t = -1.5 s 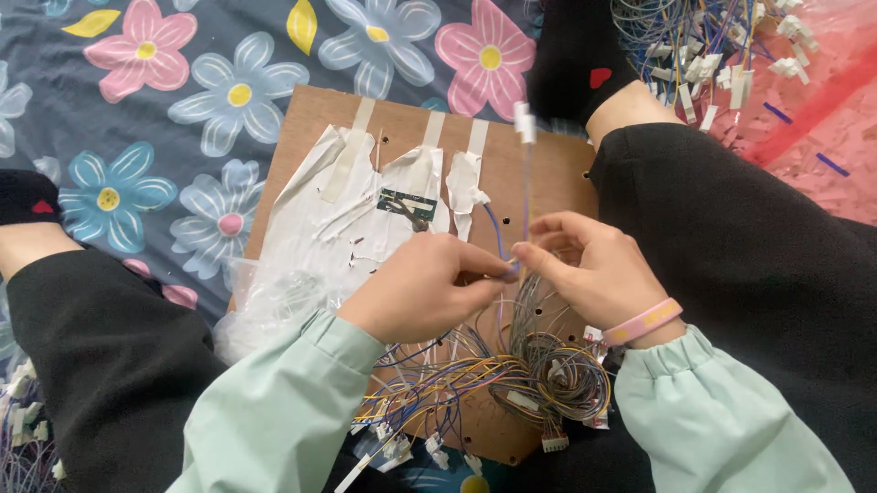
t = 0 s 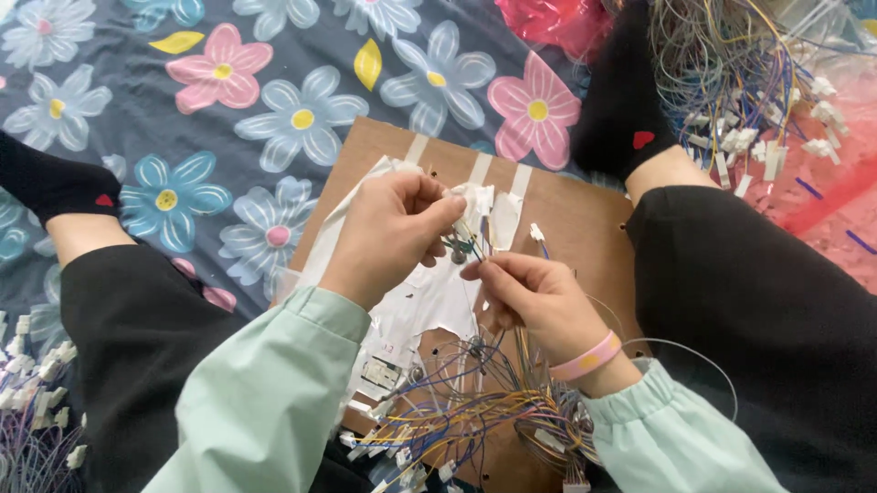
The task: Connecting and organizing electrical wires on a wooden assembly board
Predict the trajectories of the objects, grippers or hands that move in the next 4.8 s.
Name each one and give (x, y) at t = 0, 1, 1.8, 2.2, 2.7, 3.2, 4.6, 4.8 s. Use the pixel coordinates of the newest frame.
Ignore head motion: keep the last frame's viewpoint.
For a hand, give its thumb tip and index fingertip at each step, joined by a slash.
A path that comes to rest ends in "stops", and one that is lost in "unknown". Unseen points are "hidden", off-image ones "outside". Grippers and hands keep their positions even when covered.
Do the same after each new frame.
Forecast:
multicolored wire harness with white connectors: (486, 370) (475, 378) (479, 357) (483, 359) (483, 360) (483, 361) (473, 357) (471, 361)
left hand: (461, 205)/(455, 208) (438, 204)/(425, 213) (453, 345)/(447, 344) (453, 350)/(451, 343) (463, 346)/(458, 348) (468, 347)/(464, 345) (508, 433)/(491, 368) (510, 456)/(498, 384)
right hand: (485, 268)/(468, 273) (466, 298)/(454, 293) (487, 319)/(471, 322) (501, 322)/(485, 320) (498, 345)/(494, 332) (487, 351)/(484, 331) (483, 335)/(481, 336) (485, 334)/(480, 333)

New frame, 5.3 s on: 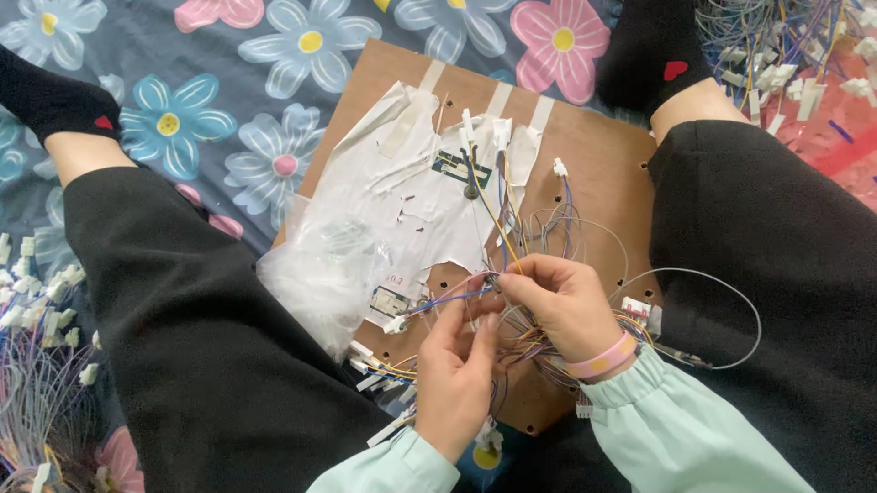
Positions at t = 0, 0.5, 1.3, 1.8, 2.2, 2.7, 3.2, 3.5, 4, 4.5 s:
left hand: (497, 325)/(483, 278) (488, 328)/(484, 279) (483, 287)/(472, 289) (474, 281)/(446, 302) (474, 287)/(447, 315) (488, 319)/(474, 291) (511, 336)/(507, 285) (512, 340)/(511, 291) (512, 365)/(522, 331) (488, 320)/(489, 293)
right hand: (509, 286)/(502, 283) (511, 285)/(495, 271) (513, 266)/(507, 260) (514, 278)/(506, 253) (512, 288)/(504, 249) (521, 286)/(507, 268) (518, 290)/(514, 291) (519, 282)/(508, 281) (521, 272)/(512, 278) (516, 277)/(506, 281)

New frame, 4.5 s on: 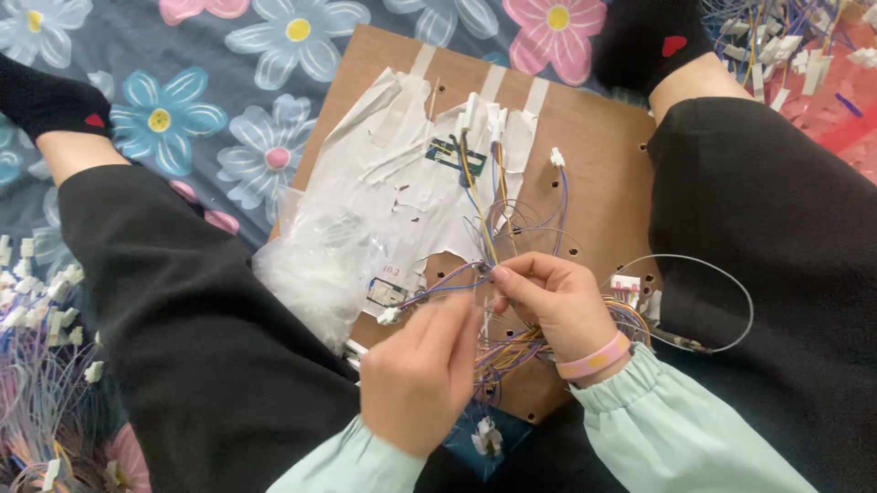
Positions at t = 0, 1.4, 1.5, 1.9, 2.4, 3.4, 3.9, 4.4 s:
left hand: (471, 322)/(471, 294) (381, 316)/(396, 309) (379, 319)/(390, 318) (372, 333)/(380, 324) (370, 346)/(374, 317) (372, 333)/(370, 309) (375, 334)/(369, 311) (487, 339)/(459, 287)

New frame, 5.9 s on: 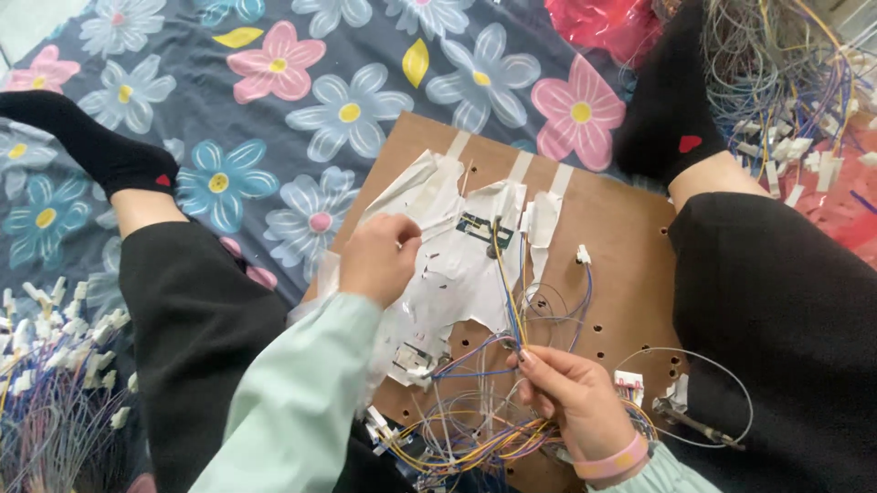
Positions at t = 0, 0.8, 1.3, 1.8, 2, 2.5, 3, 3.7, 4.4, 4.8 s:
multicolored wire harness with white connectors: (510, 381) (526, 383) (517, 385) (518, 382) (519, 382) (524, 384) stops
thin white zip tie: hidden (446, 277) (466, 306) (503, 349) (495, 354) (524, 356) (525, 366) (523, 370) (520, 370) (528, 361)
left hand: (412, 246)/(413, 243) (432, 263)/(422, 267) (451, 316)/(462, 291) (483, 355)/(492, 338) (487, 361)/(492, 342) (508, 377)/(517, 360) (501, 388)/(522, 359) (501, 385)/(512, 365) (509, 369)/(505, 379) (517, 357)/(516, 377)

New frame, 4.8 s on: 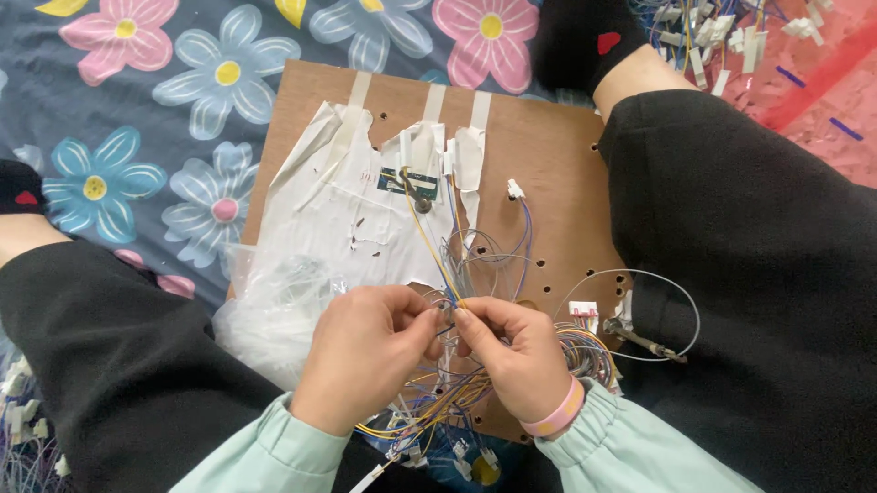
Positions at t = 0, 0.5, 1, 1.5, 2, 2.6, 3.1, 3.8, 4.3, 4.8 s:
multicolored wire harness with white connectors: (449, 342) (458, 339) (453, 341) (453, 341) (459, 340) (455, 336) (459, 336) (462, 338) stops
thin white zip tie: (445, 320) (438, 325) (446, 314) (446, 319) (463, 327) (455, 317) (462, 316) (464, 312) (464, 311) (468, 305)
left hand: (432, 319)/(436, 339) (425, 342)/(429, 343) (435, 325)/(446, 325) (433, 325)/(446, 325) (434, 362)/(449, 329) (443, 334)/(442, 316) (449, 346)/(459, 322) (448, 342)/(455, 331) (451, 341)/(457, 332) (457, 342)/(463, 325)
right hand: (461, 323)/(447, 318) (463, 326)/(450, 321) (474, 307)/(458, 316) (470, 309)/(456, 301) stops

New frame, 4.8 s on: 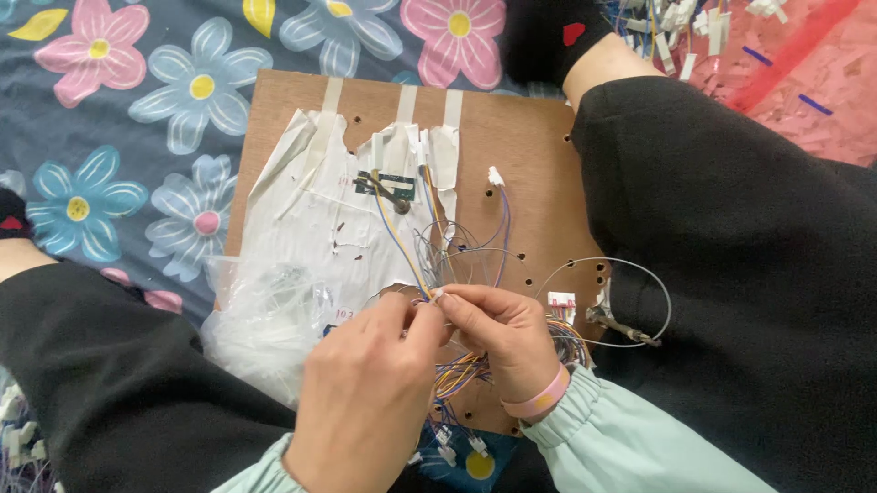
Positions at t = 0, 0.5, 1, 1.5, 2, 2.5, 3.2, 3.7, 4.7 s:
multicolored wire harness with white connectors: (444, 334) (463, 321) (447, 334) (443, 334) (443, 344) (438, 346) (431, 350) (422, 357) (430, 363)
thin white zip tie: (438, 301) (443, 288) (447, 275) (458, 270) (474, 266) (475, 273) (444, 303) (425, 323) hidden
left hand: (429, 339)/(434, 321) (456, 320)/(450, 318) (438, 298)/(440, 271) (436, 282)/(438, 291) (452, 283)/(439, 291) (457, 278)/(448, 291) (476, 264)/(470, 264) (534, 197)/(522, 210) (463, 272)/(462, 289)
right hand: (450, 308)/(438, 296) (459, 312)/(446, 297) (452, 308)/(439, 294) (452, 307)/(438, 291) (456, 305)/(440, 289) (458, 303)/(436, 302) (459, 307)/(442, 306) (439, 318)/(427, 324) (443, 308)/(445, 317)

